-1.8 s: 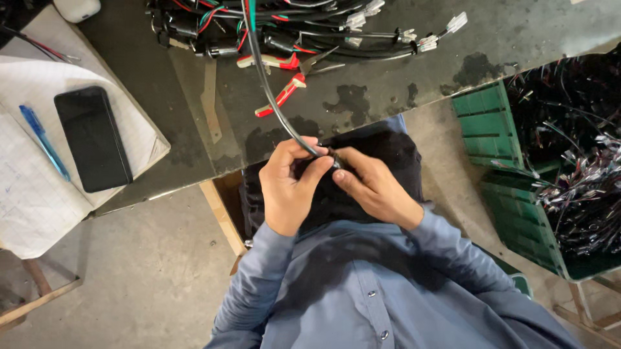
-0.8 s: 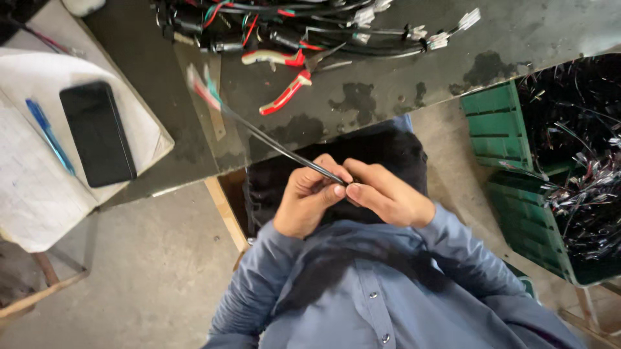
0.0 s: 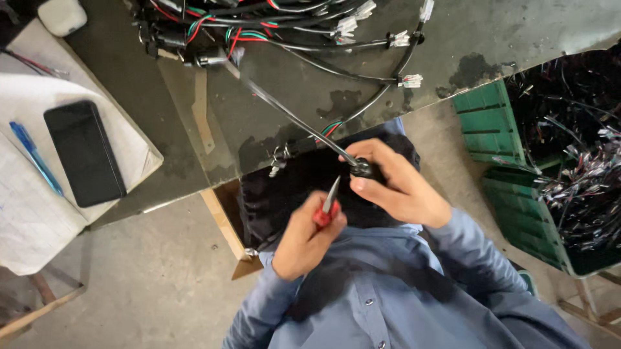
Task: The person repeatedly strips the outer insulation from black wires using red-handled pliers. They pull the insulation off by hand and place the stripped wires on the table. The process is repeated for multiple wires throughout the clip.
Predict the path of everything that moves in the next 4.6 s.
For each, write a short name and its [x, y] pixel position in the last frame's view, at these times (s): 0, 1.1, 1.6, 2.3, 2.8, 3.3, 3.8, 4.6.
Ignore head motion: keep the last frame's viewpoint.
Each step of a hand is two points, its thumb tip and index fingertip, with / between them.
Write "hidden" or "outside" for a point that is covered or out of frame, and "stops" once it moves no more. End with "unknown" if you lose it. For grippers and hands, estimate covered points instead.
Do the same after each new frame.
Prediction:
red-handled pliers: [327, 208] [327, 187] [335, 195] [275, 136] [269, 139] [292, 91] stops
black switch cable with white connectors: [301, 123] [288, 118] [277, 194] [504, 73] hidden hidden hidden hidden
black switch cable with white connectors: [374, 99] [374, 99] [374, 99] [374, 99] [373, 46] [367, 136] [374, 170] [272, 133]
left hand: [341, 220]/[334, 208] [337, 195]/[324, 184] [347, 187]/[336, 173] [290, 145]/[269, 138] [288, 139]/[268, 119] [326, 158]/[329, 145] [347, 195]/[342, 179] [314, 171]/[310, 158]
right hand: [355, 185]/[348, 159] [353, 172]/[353, 149] [362, 226]/[366, 204] [428, 90]/[443, 67] [401, 59]/[401, 51] [403, 123]/[436, 103] [410, 111]/[385, 130] [336, 196]/[334, 180]

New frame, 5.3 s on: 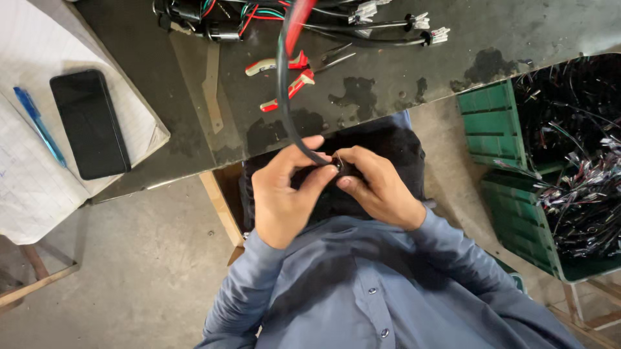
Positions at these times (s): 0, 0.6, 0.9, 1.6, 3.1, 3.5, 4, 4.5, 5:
red-handled pliers: [302, 71] [302, 71] [302, 71] [317, 188] [335, 178] [328, 177] [306, 62] [307, 50] [307, 50]
black switch cable with white connectors: [287, 118] [255, 148] [274, 133] [307, 93] [280, 162] [285, 125] hidden hidden hidden
left hand: [328, 173]/[317, 150] [336, 176]/[339, 159] [339, 186]/[345, 174] [328, 196]/[322, 184] [346, 176]/[340, 158] [340, 181]/[327, 169] [319, 66]/[303, 22] outside [363, 189]/[362, 173]
right hand: [337, 184]/[336, 158] [336, 180]/[343, 162] [344, 192]/[343, 184] [358, 168]/[350, 148] [360, 200]/[362, 176] [339, 169]/[348, 151] [430, 113]/[459, 94] [354, 166]/[357, 149] [396, 125]/[385, 133]

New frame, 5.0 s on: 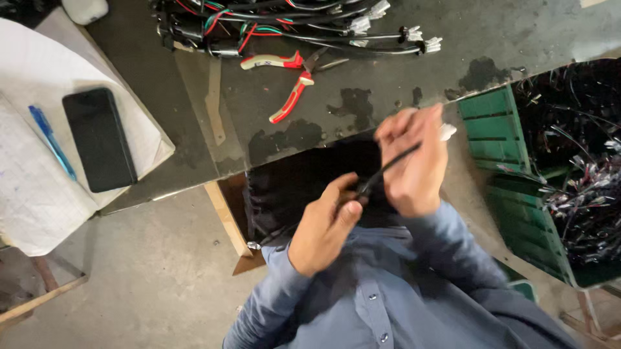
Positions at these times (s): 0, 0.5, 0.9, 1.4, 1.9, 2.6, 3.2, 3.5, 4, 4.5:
red-handled pliers: [301, 71] [301, 71] [301, 71] [301, 71] [301, 71] [298, 72] [338, 172] [328, 191] [329, 191] [330, 197]
black switch cable with white connectors: [390, 163] [258, 164] [294, 152] [322, 138] [280, 148] [335, 85] [294, 130] [290, 129] [288, 127] [274, 193]
left hand: [355, 203]/[355, 188] [259, 188]/[286, 192] [317, 186]/[309, 163] [323, 191]/[312, 171] [334, 188]/[336, 171] [305, 95]/[282, 57] [348, 177]/[340, 162] [331, 197]/[319, 187] [337, 203]/[325, 190] [333, 191]/[322, 176]
right hand: [380, 143]/[371, 150] [329, 204]/[331, 195] [334, 197]/[331, 181] [332, 203]/[323, 175] [335, 190]/[342, 169] [358, 147]/[363, 121] [353, 180]/[342, 157] [340, 178]/[335, 159] [344, 176]/[340, 153] [355, 230]/[347, 204]

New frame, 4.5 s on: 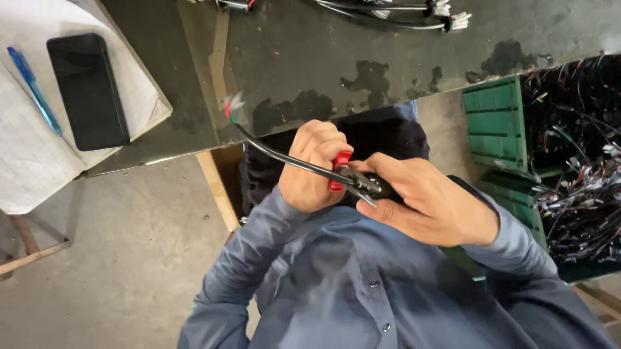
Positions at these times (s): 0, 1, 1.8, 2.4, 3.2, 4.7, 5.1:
red-handled pliers: [342, 174] [314, 33] stops
black switch cable with white connectors: hidden hidden hidden [425, 103] [297, 108] [269, 100] [264, 127]
right hand: [373, 209]/[367, 182] [354, 171]/[368, 148] [357, 182]/[358, 170] [440, 116]/[416, 105] [334, 187]/[331, 171] [340, 173]/[339, 143] [340, 165]/[347, 145]

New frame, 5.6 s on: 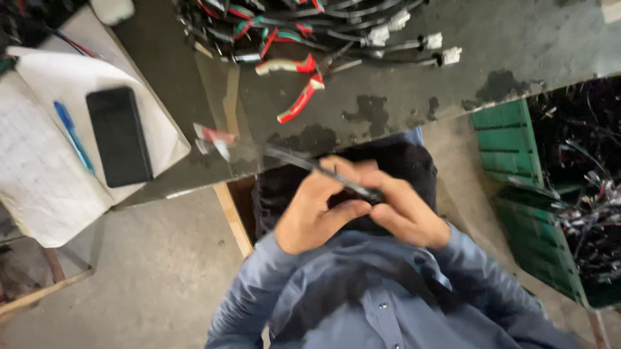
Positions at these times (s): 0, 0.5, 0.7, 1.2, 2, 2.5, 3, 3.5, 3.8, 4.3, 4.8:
red-handled pliers: [310, 76] [317, 174] [348, 193] [341, 184] [347, 195] [333, 211] [346, 76] stops
black switch cable with white connectors: [306, 165] [349, 108] [328, 118] [309, 119] [310, 147] [302, 156] hidden hidden hidden hidden hidden
black switch cable with white connectors: hidden hidden hidden hidden hidden hidden hidden outside outside [414, 164] [397, 194]
left hand: [361, 197]/[360, 175] [332, 187]/[324, 174] [360, 205]/[356, 189] [346, 194]/[335, 182] [362, 195]/[353, 178] [342, 209]/[331, 198] outside outside outside [379, 179]/[380, 176] [384, 206]/[382, 201]
right hand: [366, 203]/[361, 190] [379, 175]/[376, 157] [381, 187]/[371, 162] [362, 178]/[362, 156] [363, 201]/[368, 184] [368, 199]/[368, 184] [370, 194]/[377, 184] [375, 194]/[377, 186] [363, 200]/[364, 194] [450, 164]/[432, 145] [446, 155]/[414, 161]

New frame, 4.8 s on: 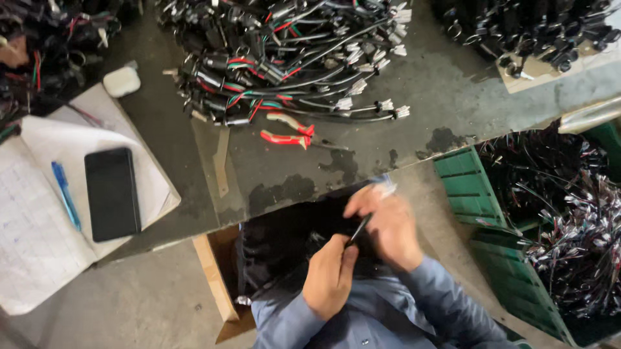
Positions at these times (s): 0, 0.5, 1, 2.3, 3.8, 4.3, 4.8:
black switch cable with white connectors: [358, 232] [304, 195] [291, 198] [298, 204] [293, 183] [285, 186] [252, 221]
left hand: [349, 245]/[348, 241] [304, 225]/[317, 226] [270, 222]/[292, 232] [281, 226]/[296, 238] [303, 230]/[297, 215] [307, 232]/[292, 217] [322, 247]/[311, 224]
right hand: [389, 193]/[367, 202] [314, 267]/[317, 249] [310, 255]/[309, 236] [345, 225]/[322, 203] [322, 241]/[319, 225] [319, 243]/[319, 219] [319, 246]/[317, 226]

